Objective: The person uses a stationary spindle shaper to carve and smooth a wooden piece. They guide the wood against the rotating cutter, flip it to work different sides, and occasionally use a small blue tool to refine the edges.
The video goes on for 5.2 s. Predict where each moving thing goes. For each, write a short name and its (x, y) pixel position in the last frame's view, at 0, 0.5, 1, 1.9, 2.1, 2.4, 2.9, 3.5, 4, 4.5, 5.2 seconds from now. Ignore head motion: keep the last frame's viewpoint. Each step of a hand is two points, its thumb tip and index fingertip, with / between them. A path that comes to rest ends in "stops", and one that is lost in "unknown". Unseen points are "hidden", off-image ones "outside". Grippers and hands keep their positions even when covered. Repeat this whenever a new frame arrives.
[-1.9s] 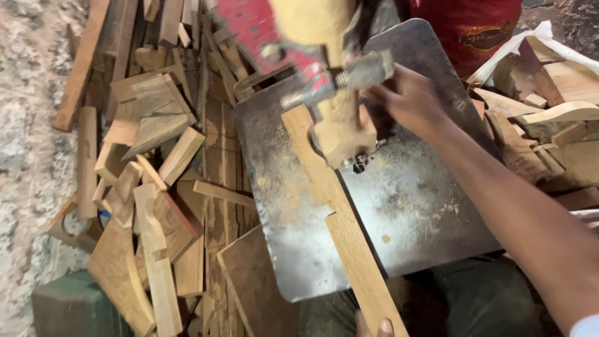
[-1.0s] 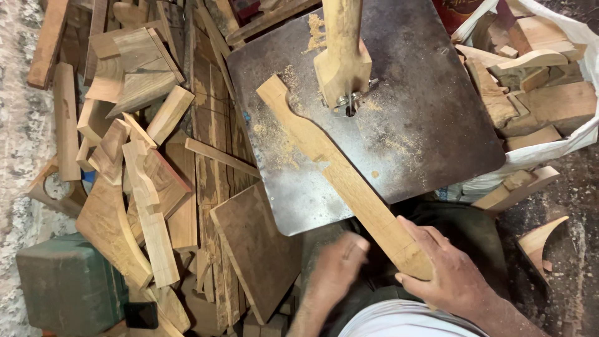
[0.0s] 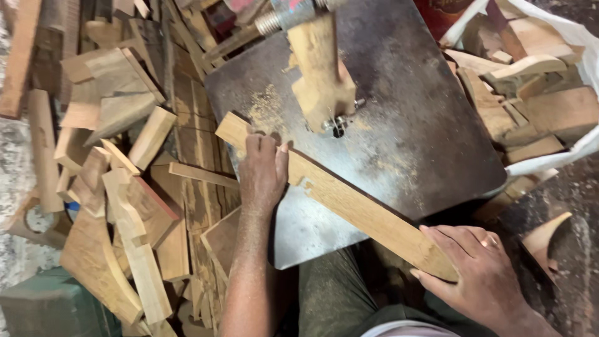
long light wooden plank with curved notch: (339, 197) (343, 175) (340, 164) (338, 156) (338, 155) (337, 154) (337, 152) (336, 153) (335, 152) stops
left hand: (282, 144)/(274, 143) (274, 96)/(276, 98) (285, 79)/(287, 75) (292, 68)/(288, 46) (294, 78)/(284, 46) (292, 61)/(290, 49) (291, 66)/(295, 60) (288, 75)/(288, 61) (285, 67)/(286, 60) stops
right hand: (421, 273)/(428, 225) (410, 266)/(423, 211) (388, 270)/(384, 223) (384, 264)/(380, 219) (384, 264)/(379, 218) (385, 262)/(379, 217) (384, 260)/(380, 216) (386, 258)/(379, 212) (388, 255)/(380, 211) (388, 253)/(380, 208) (389, 248)/(379, 206)

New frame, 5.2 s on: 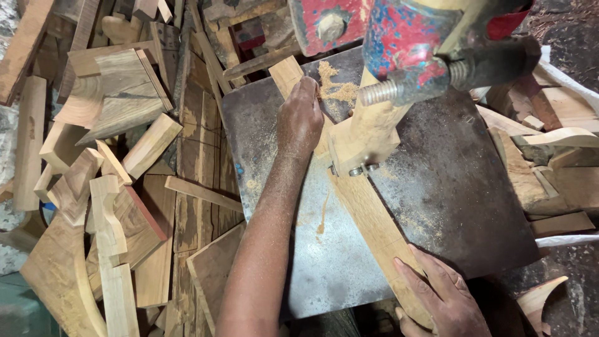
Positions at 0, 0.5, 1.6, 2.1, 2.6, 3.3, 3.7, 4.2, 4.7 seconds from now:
left hand: (311, 94)/(313, 91) (311, 94)/(311, 90) (308, 92)/(309, 87) (307, 90)/(308, 89) (304, 91)/(306, 88) (322, 88)/(305, 80) stops
right hand: (402, 309)/(399, 262) (404, 308)/(400, 262) (403, 303)/(399, 258) (404, 303)/(399, 257) (406, 302)/(399, 255) (405, 300)/(397, 253) stops

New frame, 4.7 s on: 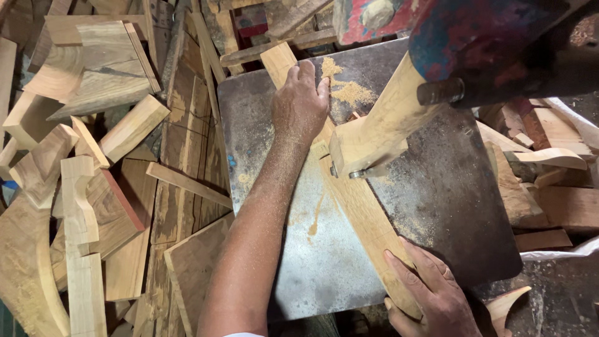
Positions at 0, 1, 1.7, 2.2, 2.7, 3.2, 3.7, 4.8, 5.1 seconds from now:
left hand: (326, 80)/(308, 70) (325, 78)/(308, 73) (325, 77)/(305, 72) (325, 77)/(303, 70) (323, 79)/(301, 75) (321, 79)/(298, 76) (319, 79)/(294, 78) (307, 78)/(283, 77) (303, 78)/(282, 84)
right hand: (392, 303)/(389, 255) (392, 299)/(388, 252) (391, 295)/(389, 249) (394, 292)/(389, 247) (400, 293)/(396, 246) (407, 293)/(402, 244) (412, 288)/(405, 240) (425, 280)/(409, 232) (432, 278)/(413, 232)

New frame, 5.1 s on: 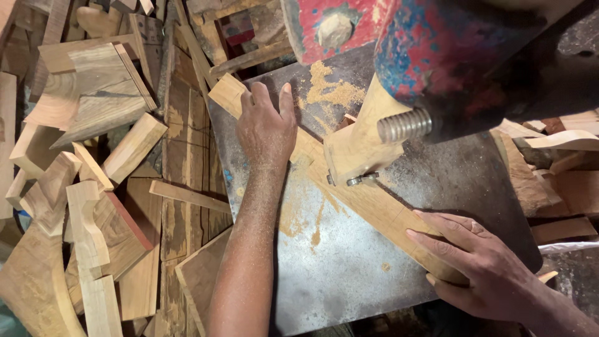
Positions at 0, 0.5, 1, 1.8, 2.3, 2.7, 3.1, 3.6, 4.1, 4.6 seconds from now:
long light wooden plank with curved notch: (343, 183) (341, 183) (341, 182) (342, 181) (339, 179) (337, 178) (337, 176) (335, 172) (335, 167) (342, 180)
left hand: (285, 85)/(267, 93) (282, 87)/(262, 94) (278, 88)/(261, 97) (277, 89)/(259, 98) (276, 85)/(258, 96) (277, 81)/(257, 89) (280, 77)/(260, 84) (286, 75)/(264, 78) (292, 68)/(275, 78) (297, 67)/(289, 94)
right hand: (438, 279)/(413, 233) (441, 272)/(414, 228) (443, 269)/(414, 225) (445, 267)/(415, 221) (440, 265)/(411, 222) (436, 267)/(408, 222) (430, 272)/(404, 229) (417, 277)/(403, 249) (416, 290)/(401, 275) (403, 308)/(399, 292)

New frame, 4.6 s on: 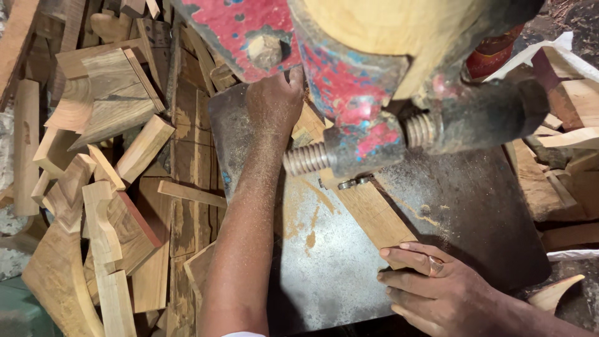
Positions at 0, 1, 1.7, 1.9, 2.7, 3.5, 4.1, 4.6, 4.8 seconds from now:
long light wooden plank with curved notch: (337, 178) (350, 187) (357, 193) (356, 192) (361, 201) (365, 212) (366, 216) (367, 223) (367, 227)
left hand: (293, 66)/(287, 94) (305, 70)/(299, 82) (314, 65)/(307, 76) (316, 63)/(308, 73) (320, 59)/(312, 66) (326, 52)/(318, 53) (329, 49)/(321, 48) stops
right hand: (396, 306)/(392, 291) (379, 323)/(398, 317) (371, 328)/(395, 315) (369, 323)/(392, 314) (368, 311)/(377, 308) (369, 311)/(374, 308) (372, 311)/(372, 308) (369, 304)/(374, 302) (370, 305)/(368, 298)

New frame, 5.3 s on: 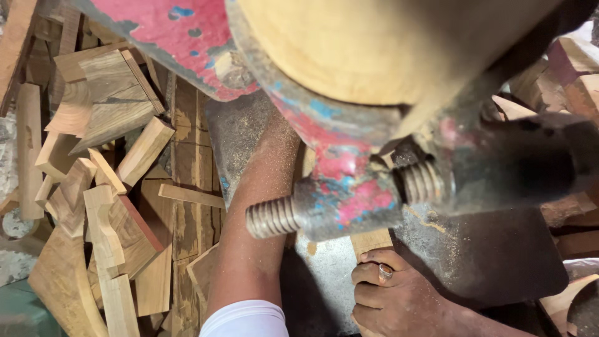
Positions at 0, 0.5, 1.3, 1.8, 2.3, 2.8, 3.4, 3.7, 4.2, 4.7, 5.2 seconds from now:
long light wooden plank with curved notch: (371, 239) (359, 207) (354, 204) (352, 204) (352, 212) (351, 200) (351, 200) (349, 194) (352, 199) (353, 190) (353, 199)
left hand: (336, 55)/(328, 46) (342, 78)/(334, 65) (335, 62)/(326, 45) (343, 54)/(334, 34) (351, 50)/(342, 27) (382, 55)/(380, 24) (399, 62)/(390, 51) (395, 69)/(392, 51) (309, 65)/(298, 62) (294, 178)/(288, 157) (364, 264)/(322, 229)
right hand: (368, 322)/(367, 315) (356, 316)/(362, 314) (340, 307)/(347, 306) (327, 301)/(335, 300) (319, 299)/(328, 299) (323, 296)/(326, 295) (352, 305)/(358, 296) (396, 109)/(388, 105) (353, 128)/(346, 122) (367, 109)/(355, 106) (361, 117)/(351, 108)

